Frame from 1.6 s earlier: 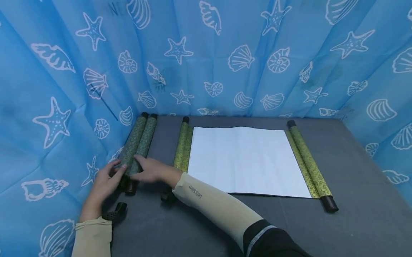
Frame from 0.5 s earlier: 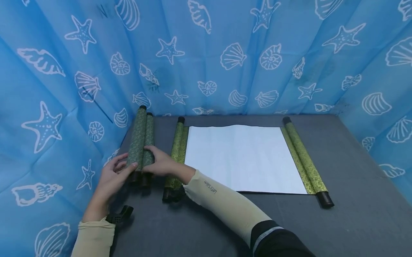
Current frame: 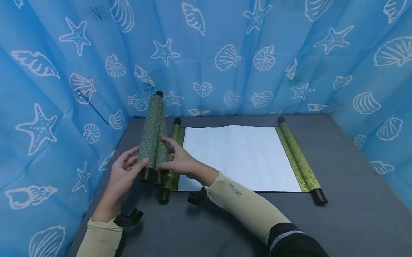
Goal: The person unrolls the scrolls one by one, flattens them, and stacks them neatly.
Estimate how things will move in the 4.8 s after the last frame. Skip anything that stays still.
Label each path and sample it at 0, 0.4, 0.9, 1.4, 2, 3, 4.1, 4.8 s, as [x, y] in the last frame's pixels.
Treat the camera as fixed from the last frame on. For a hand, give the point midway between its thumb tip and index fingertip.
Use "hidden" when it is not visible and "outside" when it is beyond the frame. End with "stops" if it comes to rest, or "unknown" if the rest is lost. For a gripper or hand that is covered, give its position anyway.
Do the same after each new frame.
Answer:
dark green patterned scroll: [155, 136] [173, 138] [193, 138] [204, 140] [210, 139] [215, 141] [216, 138] [215, 135]
left hand: [147, 153] [160, 152] [181, 154] [195, 158] [206, 160] [205, 153] [197, 149] [193, 144]
right hand: [163, 151] [187, 150] [210, 149] [223, 152] [223, 157] [235, 146] [240, 142] [249, 132]

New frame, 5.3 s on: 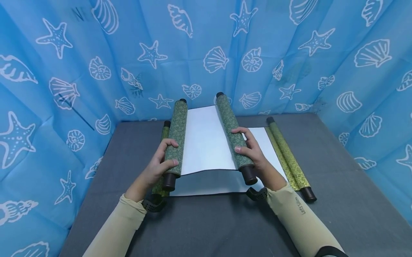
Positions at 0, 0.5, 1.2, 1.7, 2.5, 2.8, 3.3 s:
left hand: [182, 153] [182, 149] [179, 148] [180, 148] [175, 148] [176, 148] [168, 141]

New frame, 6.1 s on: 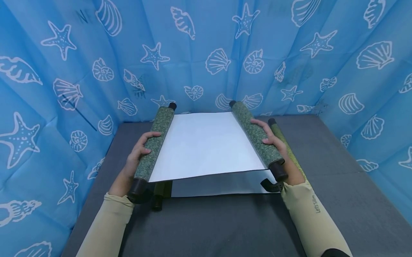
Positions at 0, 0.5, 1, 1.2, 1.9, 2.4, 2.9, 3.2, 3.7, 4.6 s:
left hand: [160, 141] [165, 148] [157, 143] [155, 142] [150, 139] [148, 137] [145, 137] [143, 136] [146, 138] [140, 134]
right hand: [258, 127] [258, 133] [260, 127] [262, 129] [264, 129] [265, 130] [268, 127] [271, 126] [272, 126] [282, 124]

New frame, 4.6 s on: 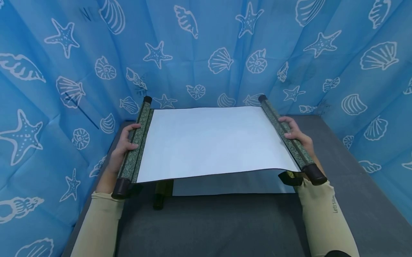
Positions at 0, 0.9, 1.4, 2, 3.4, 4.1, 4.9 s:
dark green patterned scroll: [212, 141] [216, 141] [216, 142] [214, 141] [213, 144] [213, 150] [216, 155]
left hand: [142, 133] [140, 133] [138, 134] [135, 134] [135, 133] [137, 137] [143, 142]
right hand: [284, 124] [294, 121] [296, 122] [294, 123] [293, 125] [290, 134] [292, 140]

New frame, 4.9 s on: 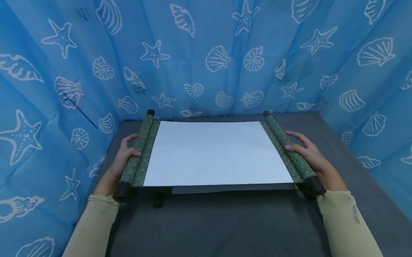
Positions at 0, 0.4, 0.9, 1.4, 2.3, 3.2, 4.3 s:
left hand: [141, 141] [142, 143] [145, 148] [145, 148] [152, 150] [152, 150] [154, 160]
right hand: [289, 137] [289, 140] [287, 143] [285, 142] [285, 145] [284, 143] [279, 147]

